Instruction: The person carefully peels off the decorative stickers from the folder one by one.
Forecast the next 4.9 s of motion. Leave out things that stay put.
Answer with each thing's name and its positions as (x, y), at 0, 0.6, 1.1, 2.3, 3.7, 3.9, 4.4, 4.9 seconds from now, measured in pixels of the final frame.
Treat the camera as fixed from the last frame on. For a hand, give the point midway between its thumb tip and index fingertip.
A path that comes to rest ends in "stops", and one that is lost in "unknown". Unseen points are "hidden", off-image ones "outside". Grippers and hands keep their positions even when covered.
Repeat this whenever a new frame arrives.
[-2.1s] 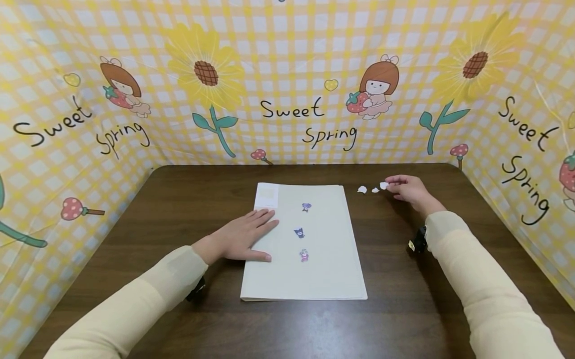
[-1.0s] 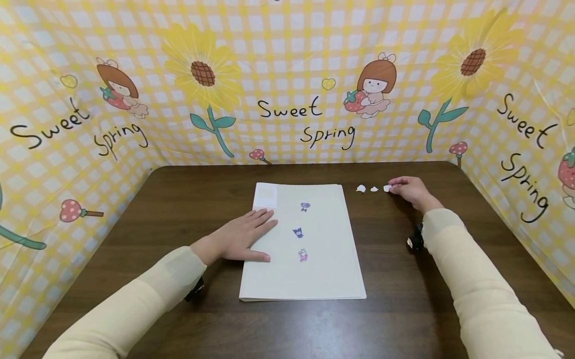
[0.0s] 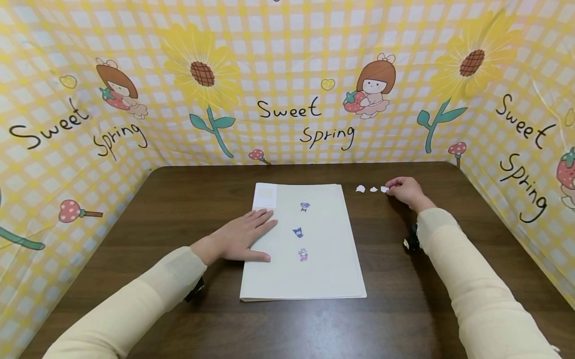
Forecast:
right hand: (376, 190) (376, 189) (376, 187) (333, 188) (294, 200) (293, 202) (292, 206) (292, 208)

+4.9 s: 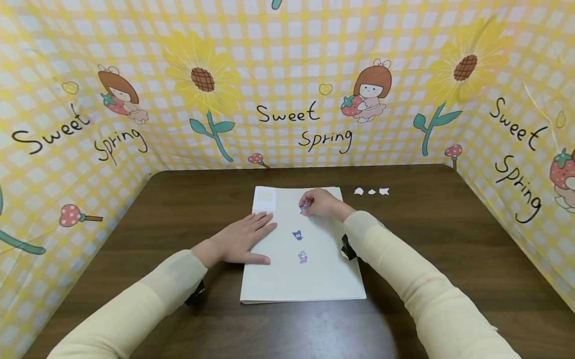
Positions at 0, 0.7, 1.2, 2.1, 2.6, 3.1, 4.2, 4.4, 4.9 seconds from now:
purple cartoon sticker: (304, 209) (305, 207) (304, 208) (305, 208) (304, 208) (304, 207) (313, 203) (315, 202) (319, 199)
right hand: (292, 210) (292, 210) (292, 210) (292, 208) (294, 207) (295, 206) (304, 202) (306, 200) (312, 197)

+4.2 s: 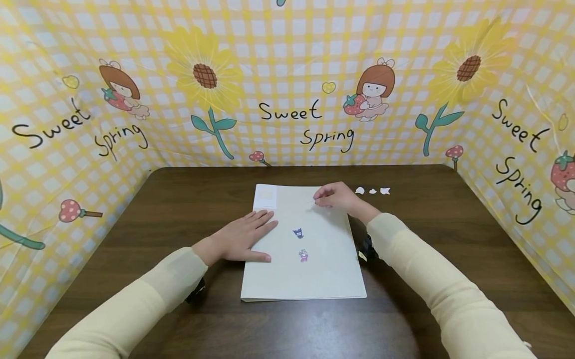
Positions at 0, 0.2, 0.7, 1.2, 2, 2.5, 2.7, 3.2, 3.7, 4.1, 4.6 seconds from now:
purple cartoon sticker: (314, 201) (317, 201) (320, 198) (333, 192) (362, 188) (380, 186) (387, 185) (400, 186) (401, 189) stops
right hand: (305, 200) (307, 199) (313, 196) (327, 193) (355, 189) (372, 186) (379, 185) (390, 186) (391, 188) stops

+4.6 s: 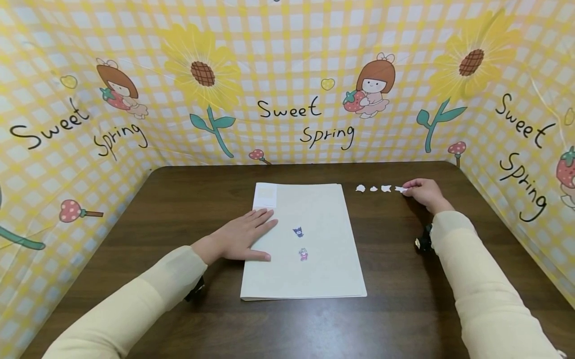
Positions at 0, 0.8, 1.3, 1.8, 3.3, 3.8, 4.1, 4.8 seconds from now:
right hand: (392, 190) (391, 190) (392, 187) (383, 184) (311, 209) (295, 224) (290, 226) (286, 231)

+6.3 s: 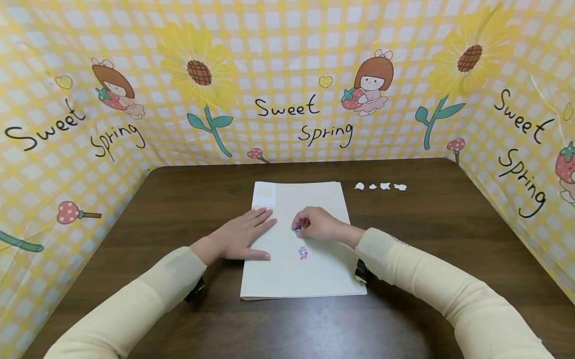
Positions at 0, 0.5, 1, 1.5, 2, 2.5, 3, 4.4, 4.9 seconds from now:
dark blue cartoon sticker: (297, 228) (297, 229) (298, 229) (297, 227) (297, 227) (303, 225) (312, 221) (362, 197) (387, 188)
right hand: (286, 232) (286, 232) (286, 231) (286, 230) (287, 229) (293, 225) (302, 220) (349, 197) (374, 188)

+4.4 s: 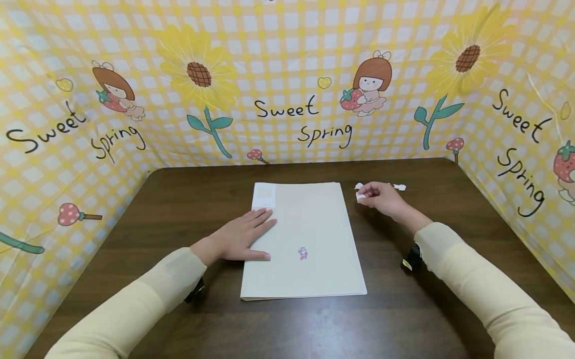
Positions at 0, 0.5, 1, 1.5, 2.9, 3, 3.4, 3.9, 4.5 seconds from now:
dark blue cartoon sticker: (361, 197) (387, 188) (410, 183) (415, 187) (413, 186) (413, 186) (413, 186) (413, 185) hidden
right hand: (348, 197) (373, 188) (395, 183) (401, 186) (400, 188) (400, 188) (401, 187) (401, 185) (393, 183)

